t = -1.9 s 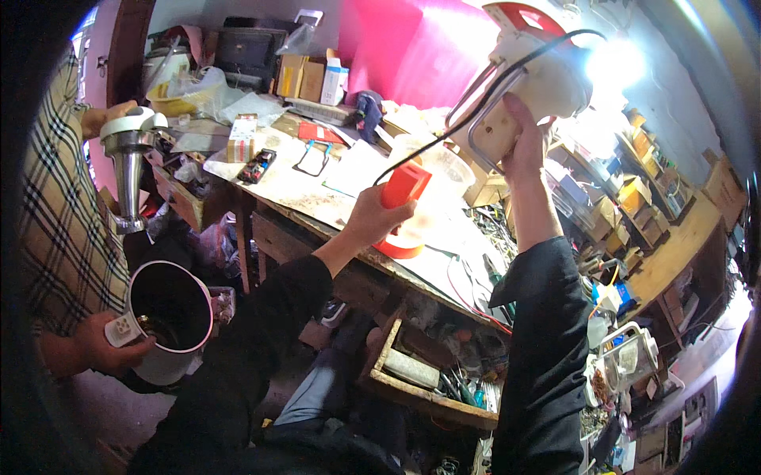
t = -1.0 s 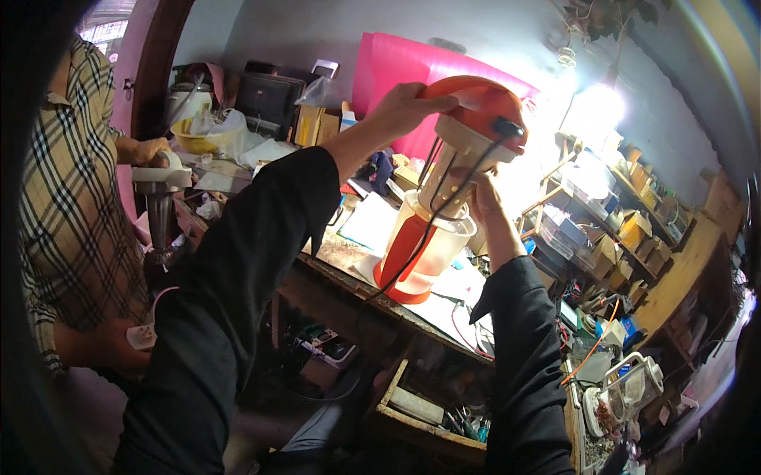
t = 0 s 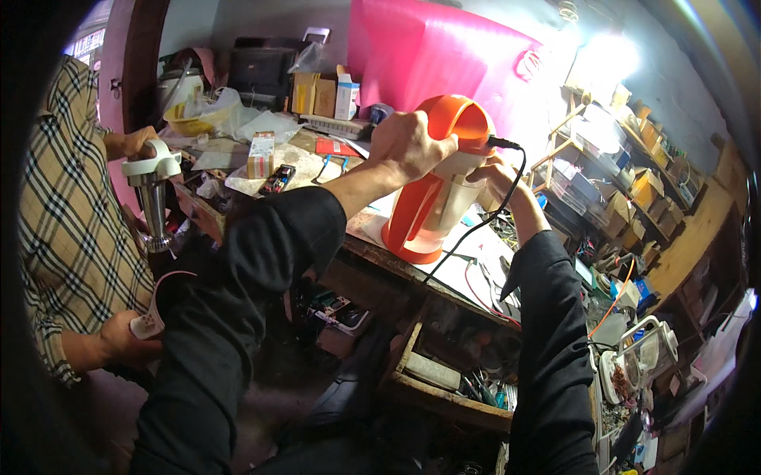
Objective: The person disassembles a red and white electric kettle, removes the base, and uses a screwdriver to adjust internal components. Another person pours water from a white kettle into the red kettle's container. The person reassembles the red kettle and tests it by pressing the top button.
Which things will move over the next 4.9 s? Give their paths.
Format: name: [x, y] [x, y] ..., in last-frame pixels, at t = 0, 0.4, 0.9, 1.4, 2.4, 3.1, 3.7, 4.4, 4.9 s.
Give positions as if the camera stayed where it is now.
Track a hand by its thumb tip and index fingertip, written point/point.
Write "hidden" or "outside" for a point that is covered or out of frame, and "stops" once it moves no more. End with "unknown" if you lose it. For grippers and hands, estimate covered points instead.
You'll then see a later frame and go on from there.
red and white kettle lid with motor head: [454, 133] [458, 139] [452, 152] [449, 151] [445, 156] [449, 152] [453, 156] [458, 155] [460, 152]
black power cord: [482, 223] [486, 232] [474, 250] [474, 250] [474, 250] [473, 251] [471, 255] [482, 251] [524, 200]
left hand: [456, 141]/[423, 135] [457, 147]/[434, 130] [454, 169]/[422, 153] [434, 204]/[417, 198] [449, 192]/[418, 164] [424, 224]/[417, 206] [446, 220]/[446, 220] [481, 234]/[472, 232] [497, 227]/[486, 221]
right hand: [470, 180]/[462, 154] [486, 169]/[482, 156] [500, 151]/[486, 154] [436, 121]/[447, 119] [441, 126]/[436, 117] [458, 285]/[466, 254] [403, 321]/[406, 301] [391, 335]/[392, 325] [392, 343]/[396, 328]

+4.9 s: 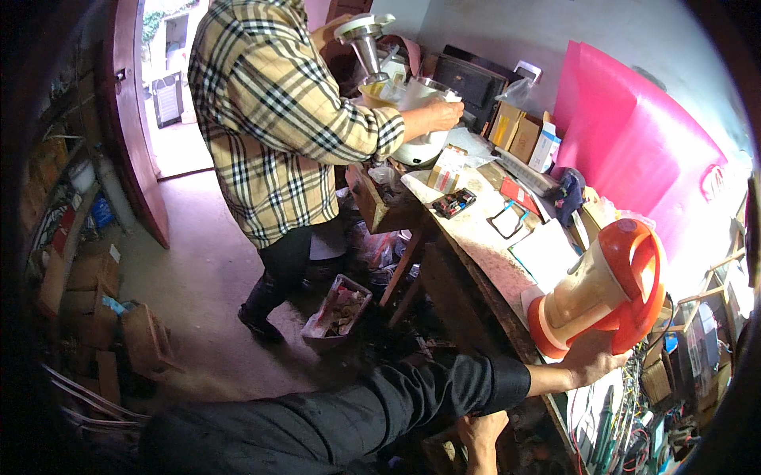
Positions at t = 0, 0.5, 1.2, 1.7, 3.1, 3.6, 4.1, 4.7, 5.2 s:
black power cord: [658, 336] [596, 366] [582, 377] [588, 373] [564, 378] [559, 379] [559, 378] [557, 379] [552, 379]
left hand: [624, 354]/[619, 342] [513, 378]/[519, 354] [417, 430]/[436, 417] [413, 437]/[421, 431] [435, 437]/[436, 431] [436, 437]/[437, 433] [441, 436]/[444, 427] [431, 435]/[433, 428] [427, 435]/[430, 429]
right hand: [463, 408]/[477, 397] [463, 407]/[471, 402] [461, 408]/[465, 405] [460, 414]/[462, 410] [381, 419]/[386, 406] [381, 408]/[385, 395] [381, 397]/[383, 385] [376, 394]/[377, 382] [373, 394]/[374, 383]

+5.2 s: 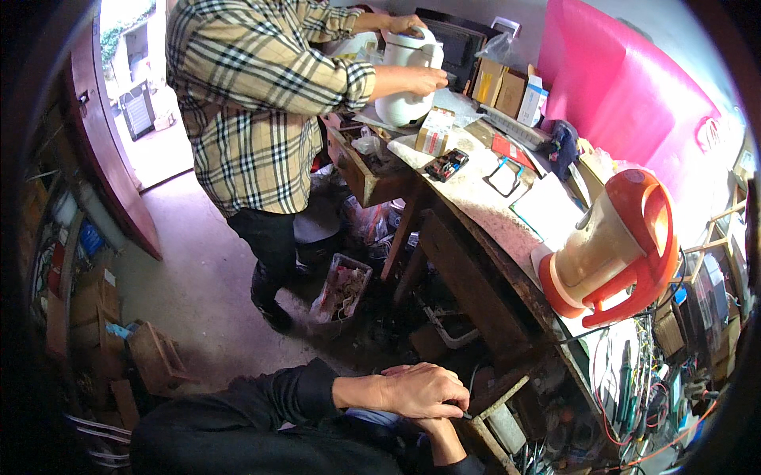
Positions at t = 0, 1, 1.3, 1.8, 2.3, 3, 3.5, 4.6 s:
black power cord: [571, 338] [569, 338] [554, 339] [539, 362] [566, 382] [566, 384] [564, 386] [578, 381]
left hand: [457, 415]/[458, 407] [424, 418]/[467, 372] [403, 397]/[431, 366] [387, 361]/[387, 358] [370, 356]/[374, 350] [415, 177]/[420, 168] [502, 366]/[497, 359] [451, 150]/[422, 114]
right hand: [392, 379]/[391, 367] [393, 383]/[392, 372] [413, 379]/[411, 373] [531, 397]/[520, 382] [611, 402]/[592, 400] [533, 445]/[512, 454] [544, 441]/[550, 433] [481, 400]/[491, 399]

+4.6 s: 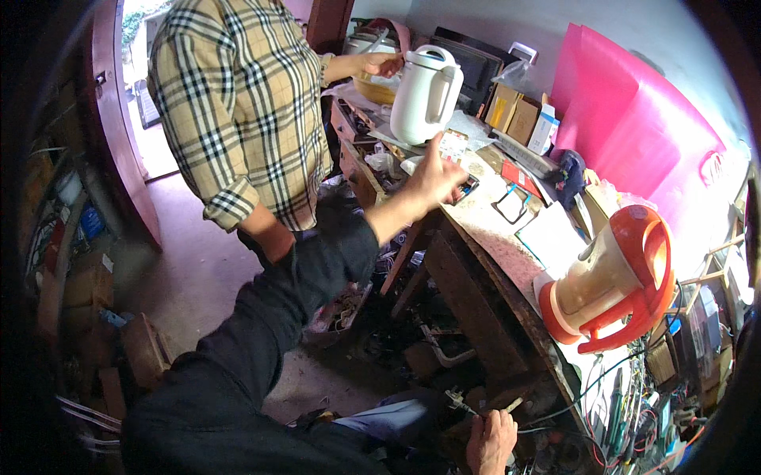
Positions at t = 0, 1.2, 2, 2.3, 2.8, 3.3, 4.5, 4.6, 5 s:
black power cord: [571, 404] [573, 402] [570, 398] [570, 396] [569, 397] [573, 400] [576, 391] stops
left hand: [465, 175]/[440, 136] [434, 118]/[416, 83] [429, 143]/[417, 114] [430, 157]/[422, 130] [436, 151]/[432, 116] [459, 124]/[455, 88] [478, 143]/[475, 108] [481, 160]/[482, 127] [501, 253]/[504, 252]
right hand: [475, 418]/[485, 418] [467, 423]/[468, 404] [479, 423]/[472, 404] [471, 425]/[463, 400] [466, 429]/[458, 402] [462, 428]/[465, 413] [464, 425]/[469, 403] [467, 424]/[470, 406] outside/[570, 472]

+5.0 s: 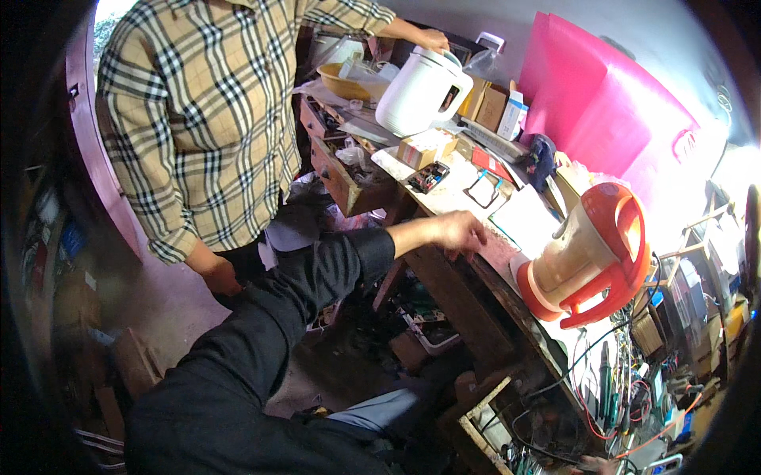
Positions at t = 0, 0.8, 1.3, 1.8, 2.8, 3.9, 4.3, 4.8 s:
black power cord: [562, 379] [572, 399] [582, 403] [568, 384] [556, 356] [533, 441] [572, 361] [579, 362]
wooden tool drawer: [502, 427] [535, 441] [526, 438] [553, 432] [544, 430] [544, 422] [534, 417] [534, 417]
left hand: [477, 249]/[479, 246] [467, 433]/[475, 428] [451, 450]/[454, 434] [489, 413]/[494, 392] [489, 397]/[496, 377] [489, 405]/[495, 390] [493, 410]/[498, 392] [504, 411]/[507, 395]
right hand: [555, 466]/[564, 456] outside outside outside/[563, 474] [535, 459]/[536, 463] [537, 453]/[542, 452] [529, 464]/[529, 466] outside

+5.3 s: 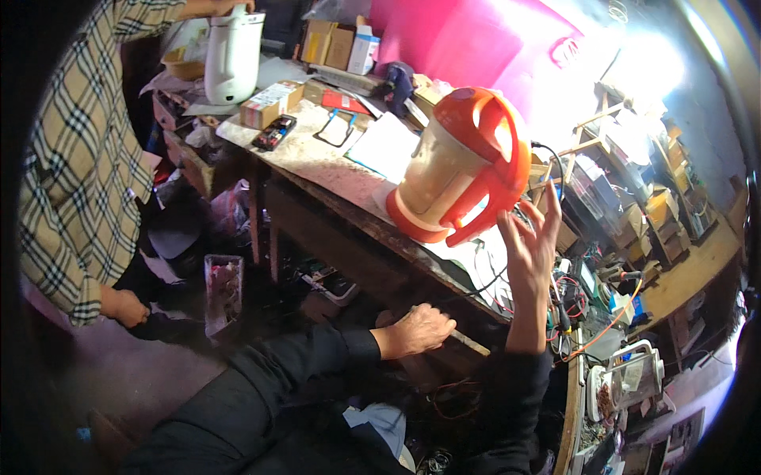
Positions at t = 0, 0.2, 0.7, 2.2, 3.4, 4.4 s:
red and white kettle lid with motor head: [484, 128] [483, 126] [480, 127] [492, 145] [485, 142] [493, 148]
translucent kettle jug with red handle and base: [442, 188] [441, 187] [441, 187] [451, 206] [444, 203] [447, 213]
left hand: [441, 345]/[440, 329] [431, 350]/[438, 335] [423, 360]/[453, 324] [417, 369]/[449, 325] [465, 194]/[441, 111] [502, 178]/[492, 101]
right hand: [506, 216]/[537, 191] [508, 153]/[521, 146] [513, 157]/[534, 147] [562, 167]/[536, 163] [536, 162]/[527, 161] [496, 128]/[486, 126]

